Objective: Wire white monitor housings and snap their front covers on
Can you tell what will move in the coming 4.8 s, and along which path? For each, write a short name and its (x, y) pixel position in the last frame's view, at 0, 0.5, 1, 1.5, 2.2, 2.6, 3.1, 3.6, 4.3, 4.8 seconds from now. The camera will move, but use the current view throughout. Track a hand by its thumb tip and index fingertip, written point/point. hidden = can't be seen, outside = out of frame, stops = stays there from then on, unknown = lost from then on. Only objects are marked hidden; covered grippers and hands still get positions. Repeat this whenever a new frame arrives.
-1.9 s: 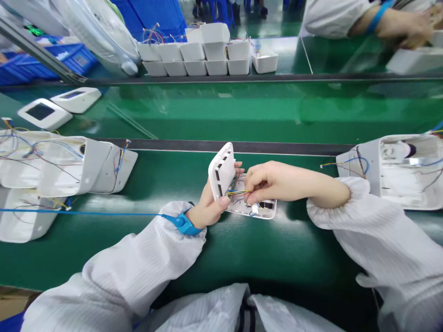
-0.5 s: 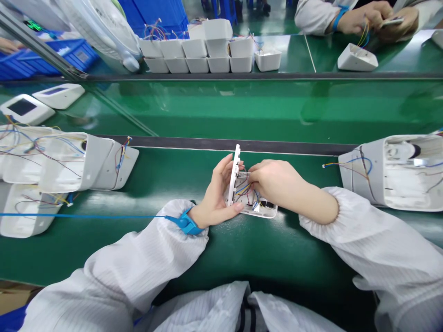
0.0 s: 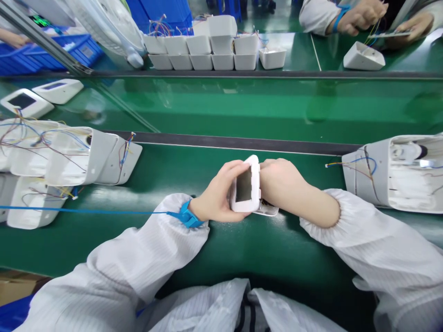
white front cover with screen: (246, 185) (255, 193) (257, 193) (248, 173) (246, 180) (249, 183) (255, 189) (250, 179) (238, 149) (240, 179)
white wired monitor housing: (259, 204) (259, 204) (257, 201) (244, 159) (234, 162) (235, 167) (242, 173) (237, 161) (228, 124) (226, 168)
left hand: (250, 214)/(251, 167) (249, 222)/(268, 182) (251, 226)/(269, 181) (255, 197)/(246, 156) (233, 170)/(241, 164) (237, 179)/(243, 168) (249, 191)/(249, 171) (234, 171)/(241, 160) (220, 154)/(225, 143) (243, 182)/(224, 157)
right hand: (260, 182)/(259, 188) (257, 155)/(252, 158) (245, 162)/(243, 164) (245, 159)/(253, 139) (248, 162)/(249, 140) (252, 159)/(250, 152) (254, 163)/(257, 159) (247, 162)/(251, 152) (250, 162)/(250, 148) (244, 179)/(240, 160)

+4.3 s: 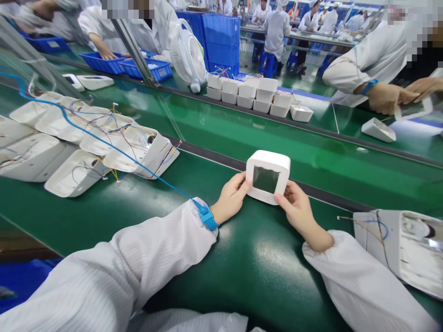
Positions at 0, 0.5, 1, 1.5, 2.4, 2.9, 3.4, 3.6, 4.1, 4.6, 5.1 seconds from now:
white front cover with screen: (266, 180) (261, 207) (261, 207) (262, 206) (262, 206) (263, 206) (263, 207) (263, 207) (276, 178) (286, 140) (286, 140)
white wired monitor housing: (270, 161) (261, 196) (262, 196) (261, 195) (261, 195) (261, 195) (261, 195) (261, 195) (278, 181) (285, 147) (285, 147)
left hand: (251, 180)/(254, 172) (266, 211)/(254, 184) (266, 208)/(253, 185) (266, 207)/(253, 185) (263, 206)/(252, 185) (263, 205)/(252, 185) (264, 205)/(252, 184) (264, 206)/(252, 185) (264, 206)/(261, 171) (266, 213)/(270, 203) (267, 214)/(269, 207)
right hand: (274, 195)/(274, 182) (266, 208)/(266, 190) (267, 206)/(266, 191) (267, 204)/(267, 191) (266, 204)/(266, 189) (266, 204)/(267, 190) (267, 204)/(266, 189) (266, 205)/(266, 188) (295, 175)/(289, 181) (279, 186)/(274, 180) (274, 191)/(271, 191)

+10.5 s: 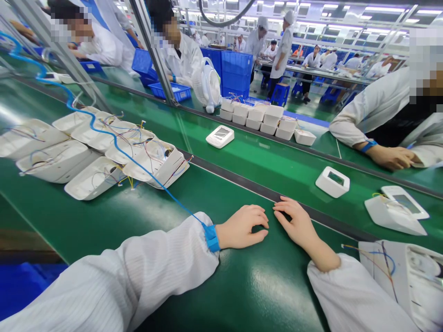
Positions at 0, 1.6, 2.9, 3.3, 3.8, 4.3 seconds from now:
white wired monitor housing: (392, 216) (392, 216) hidden (291, 190) (277, 231) (274, 232)
white front cover with screen: (405, 202) (405, 202) (405, 202) (405, 202) (405, 202) (324, 174)
left hand: (266, 234)/(269, 232) (266, 232)/(269, 231) (269, 247)/(275, 243) (260, 216)/(268, 211) (270, 228)/(282, 215) (270, 229)/(280, 217)

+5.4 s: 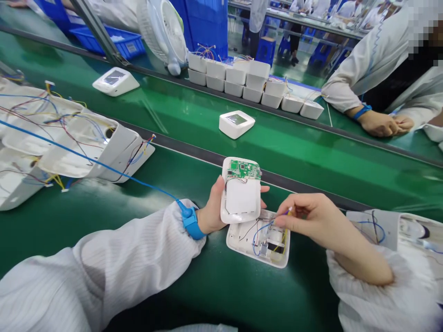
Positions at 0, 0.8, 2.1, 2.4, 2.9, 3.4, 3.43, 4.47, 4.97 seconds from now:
white front cover with screen: (242, 190) (238, 201) (241, 206) (242, 206) (244, 209) (240, 213) (241, 212) (247, 220) (264, 211)
left hand: (221, 171)/(266, 188) (248, 205)/(263, 202) (254, 225)/(266, 210) (254, 223)/(267, 207) (255, 224)/(266, 213) (253, 231)/(268, 215) (253, 232)/(268, 217) (253, 232)/(269, 209) (219, 170)/(252, 178)
right hand: (272, 223)/(278, 225) (266, 204)/(256, 210) (261, 207)/(264, 215) (261, 206)/(264, 214) (264, 206)/(265, 214) (262, 209)/(271, 185) (261, 210)/(269, 185) (261, 210)/(267, 181) (274, 219)/(271, 227)

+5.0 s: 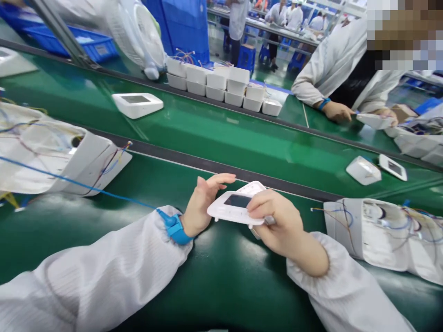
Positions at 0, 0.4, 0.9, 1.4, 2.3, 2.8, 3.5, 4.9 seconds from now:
white front cover with screen: (237, 207) (256, 182) (263, 184) (252, 199) (233, 191) (231, 188) (233, 187) (237, 186)
left hand: (200, 173)/(234, 179) (222, 198)/(242, 200) (224, 213)/(240, 214) unknown
right hand: (255, 216)/(251, 223) (275, 183)/(280, 181) (261, 204)/(257, 214) (242, 215)/(239, 220) (255, 201)/(253, 205) (244, 195)/(244, 197) (245, 195)/(241, 197) (242, 226)/(242, 208)

